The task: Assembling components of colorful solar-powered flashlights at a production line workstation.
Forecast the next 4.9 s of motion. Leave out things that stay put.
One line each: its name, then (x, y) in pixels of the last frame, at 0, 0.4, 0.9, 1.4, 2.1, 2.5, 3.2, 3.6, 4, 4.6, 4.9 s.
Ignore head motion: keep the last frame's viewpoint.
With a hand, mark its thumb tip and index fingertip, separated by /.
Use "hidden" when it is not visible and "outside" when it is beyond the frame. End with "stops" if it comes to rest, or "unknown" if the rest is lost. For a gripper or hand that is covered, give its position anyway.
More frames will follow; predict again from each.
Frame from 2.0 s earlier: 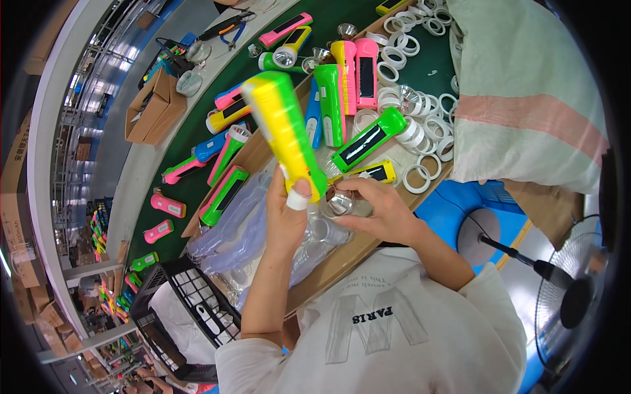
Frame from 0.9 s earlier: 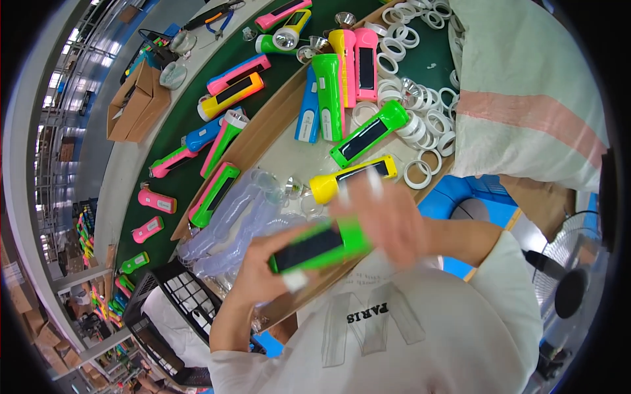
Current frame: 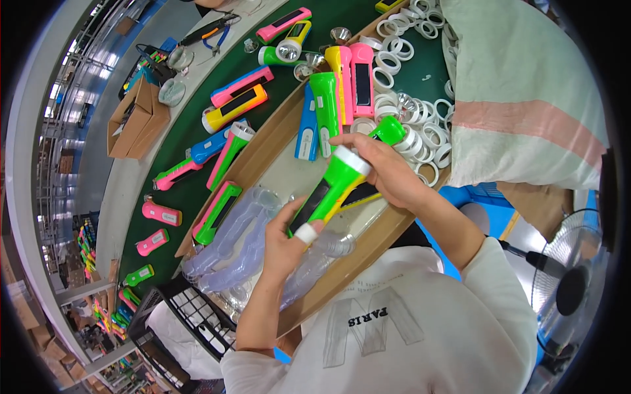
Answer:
yellow and green flashlight: (330, 194) (338, 197) (284, 77) stops
pink and green flashlight: (283, 24) (283, 24) (283, 24) (283, 24) (283, 24) (299, 8) (322, 64) (258, 250) (301, 267) (321, 250) (340, 262)
white plastic ring: hidden hidden (412, 188) (368, 181) (368, 164) (385, 160) (342, 159) (342, 200) (355, 205) (355, 190) (360, 205)
left hand: (317, 220)/(313, 201) (330, 229)/(334, 209) (278, 192)/(268, 163) (274, 214)/(276, 196) (285, 62)/(286, 51) (280, 30)/(268, 17) (300, 145)/(302, 124) (319, 213)/(299, 181) (346, 232)/(334, 210) (349, 225)/(329, 195) (315, 300)/(299, 240)
right hand: (358, 141)/(332, 147) (352, 161)/(336, 149) (406, 160)/(417, 149) (376, 188)/(380, 183) (386, 145)/(372, 161) (402, 141)/(370, 148) (364, 136)/(333, 134) (356, 183)/(326, 179) (363, 180)/(338, 187) (353, 204)/(344, 174) (349, 233)/(347, 189)

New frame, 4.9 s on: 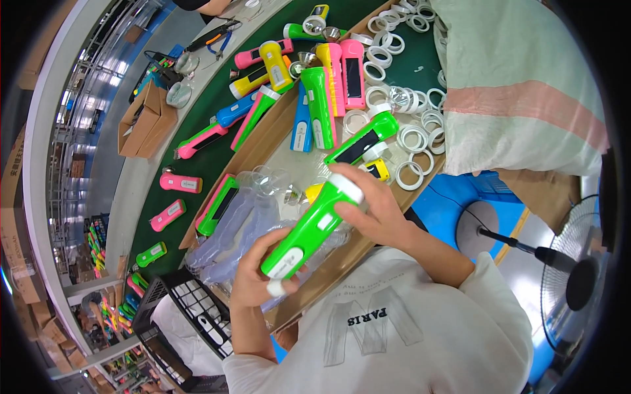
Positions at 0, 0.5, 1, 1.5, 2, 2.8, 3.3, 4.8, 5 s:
pink and green flashlight: (311, 229) (327, 218) (327, 233) (346, 189) (345, 222) (353, 250) (323, 212) (227, 111) (227, 111)
blue and pink flashlight: (259, 54) (259, 54) (259, 54) (259, 54) (259, 54) (259, 54) (259, 54) (259, 54) (286, 31)
white plastic ring: (346, 187) (360, 186) (374, 210) (359, 193) (346, 178) (350, 203) (321, 167) (199, 119) (199, 119)
white plastic ring: (409, 175) (409, 175) (409, 175) (409, 175) (409, 175) (409, 175) hidden (346, 141) (350, 155)
left hand: (302, 283)/(290, 224) (315, 251)/(315, 215) (318, 252)/(319, 211) (334, 223)/(339, 191) (338, 245)/(345, 221) (363, 280)/(371, 259) (330, 231)/(336, 216) (273, 75)/(273, 66) (264, 48)/(257, 30)
right hand: (336, 215)/(333, 172) (365, 176)/(341, 165) (368, 182)/(343, 174) (360, 146)/(352, 160) (357, 171)/(341, 160) (353, 208)/(351, 194) (379, 144)/(373, 135) (347, 165)/(345, 118) (353, 174)/(345, 127)

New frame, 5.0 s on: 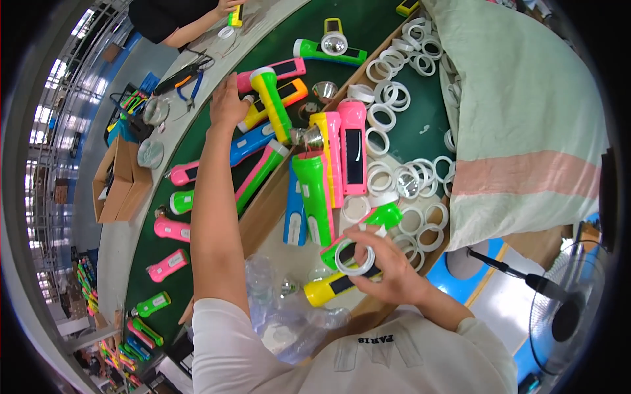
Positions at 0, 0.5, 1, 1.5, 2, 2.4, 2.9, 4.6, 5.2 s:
blue and pink flashlight: (271, 73) (181, 111) outside (283, 388) outside (312, 378) (323, 369) (351, 332) (220, 159)
white plastic ring: (355, 256) (333, 248) (314, 300) (352, 332) outside (347, 338) hidden (366, 329) (211, 133)
left hand: (246, 95)/(237, 72) (190, 129)/(196, 126) (280, 298)/(263, 256) (329, 336)/(302, 290) outside/(309, 349) (308, 345)/(305, 323) (315, 334)/(312, 311) (362, 333)/(350, 313) (245, 168)/(229, 152)
right hand: (359, 277)/(352, 233) (335, 270)/(328, 224) (315, 307)/(315, 269) (329, 328)/(328, 296) (347, 391)/(331, 388) (351, 319)/(322, 292) (355, 296)/(334, 274) (369, 310)/(372, 291) (377, 254)/(380, 242)

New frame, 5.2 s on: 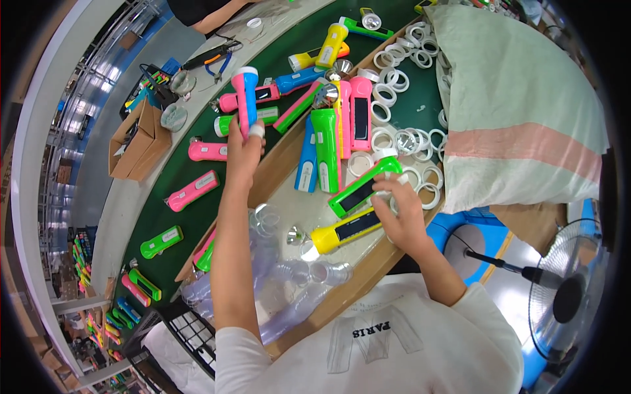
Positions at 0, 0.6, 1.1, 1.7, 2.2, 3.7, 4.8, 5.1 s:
blue and pink flashlight: (246, 100) (336, 28) stops
blue and pink flashlight: (300, 79) (290, 89) (275, 212) (276, 228) (276, 228) (325, 259) (341, 313) (346, 261)
white plastic ring: (246, 72) (317, 19) (317, 19) hidden hidden hidden hidden hidden
white plastic ring: hidden hidden (412, 188) (346, 239) (327, 237) (340, 206) (394, 302) (367, 234)
left hand: (260, 125)/(246, 113) (273, 119)/(264, 102) (256, 203)/(267, 176) (264, 225)/(264, 212) (308, 234)/(301, 222) (298, 302)/(321, 280) (323, 323)/(332, 304) (306, 294)/(333, 274)
right hand: (374, 201)/(377, 188) (365, 244)/(363, 227) (398, 201)/(399, 186) (350, 235)/(340, 234) (344, 213)/(317, 215) (352, 185)/(329, 187) (381, 302)/(349, 282) (344, 215)/(335, 228)

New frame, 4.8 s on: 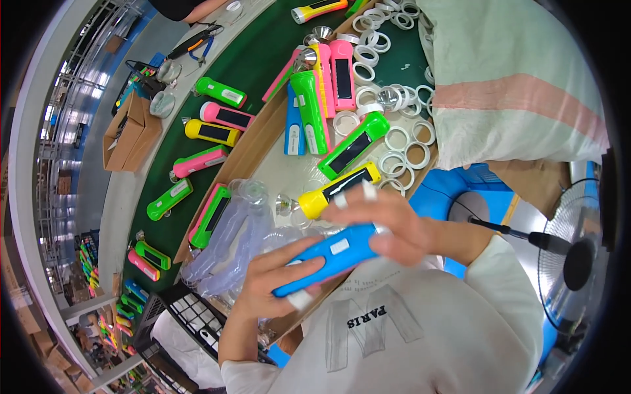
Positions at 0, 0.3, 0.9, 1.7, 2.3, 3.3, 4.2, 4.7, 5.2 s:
blue and pink flashlight: (327, 259) (336, 211) (330, 217) (340, 217) (337, 206) (260, 61) (272, 28) stops
green and pink flashlight: (221, 92) (221, 92) (221, 92) (221, 92) (221, 92) (221, 92) (234, 60) (205, 88) (268, 133)
white plastic ring: (381, 234) (357, 183) (351, 178) (341, 171) (343, 170) (236, 34) (258, 15) stops
white plastic ring: hidden hidden hidden hidden (391, 98) (391, 98) (389, 97) (394, 97) (380, 134)
left hand: (318, 284)/(325, 260) (301, 256)/(326, 230) (325, 249)/(325, 215) (357, 247)/(338, 210) (354, 234)/(332, 203) (256, 85)/(259, 75) (267, 66)/(259, 59) (224, 118)/(225, 103) (263, 196)/(254, 180)
right hand: (375, 251)/(338, 229) (334, 168)/(326, 183) (358, 161)/(337, 169) (342, 169)/(340, 166) (345, 169)/(346, 157) (362, 141)/(361, 126) (394, 117)/(396, 80) (400, 109)/(403, 83) (406, 141)/(389, 107)

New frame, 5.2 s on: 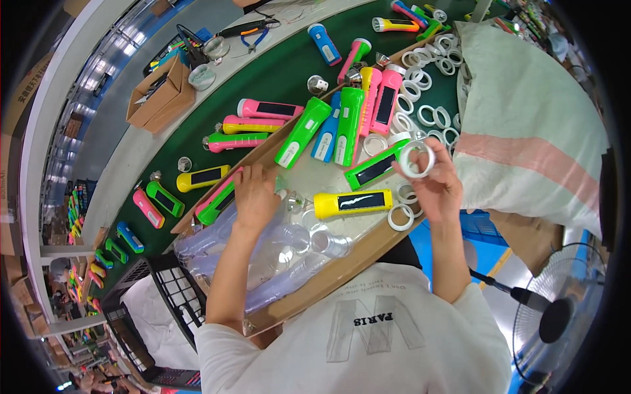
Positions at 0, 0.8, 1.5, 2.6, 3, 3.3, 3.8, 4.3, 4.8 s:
green and pink flashlight: (303, 132) (303, 132) (297, 181) (327, 221) (322, 219) (330, 216) (340, 220) (352, 221) (355, 209)
white plastic ring: (416, 160) (346, 187) (359, 171) (363, 178) (368, 179) (376, 181) (380, 193) (384, 203) (385, 192)
left hand: (281, 190)/(278, 172) (291, 163)/(295, 159) (283, 218)/(274, 179) (295, 253)/(321, 225) (287, 256)/(308, 218) (305, 255)/(307, 215) (308, 248)/(325, 220) (313, 254)/(335, 222) (324, 239)/(342, 209)
right hand: (433, 172)/(425, 139) (361, 170)/(338, 176) (373, 161)/(352, 166) (379, 163)/(353, 161) (365, 182)/(354, 161) (375, 191)/(352, 165) (368, 184)/(348, 179) (368, 181)/(349, 197) (378, 169)/(362, 186)

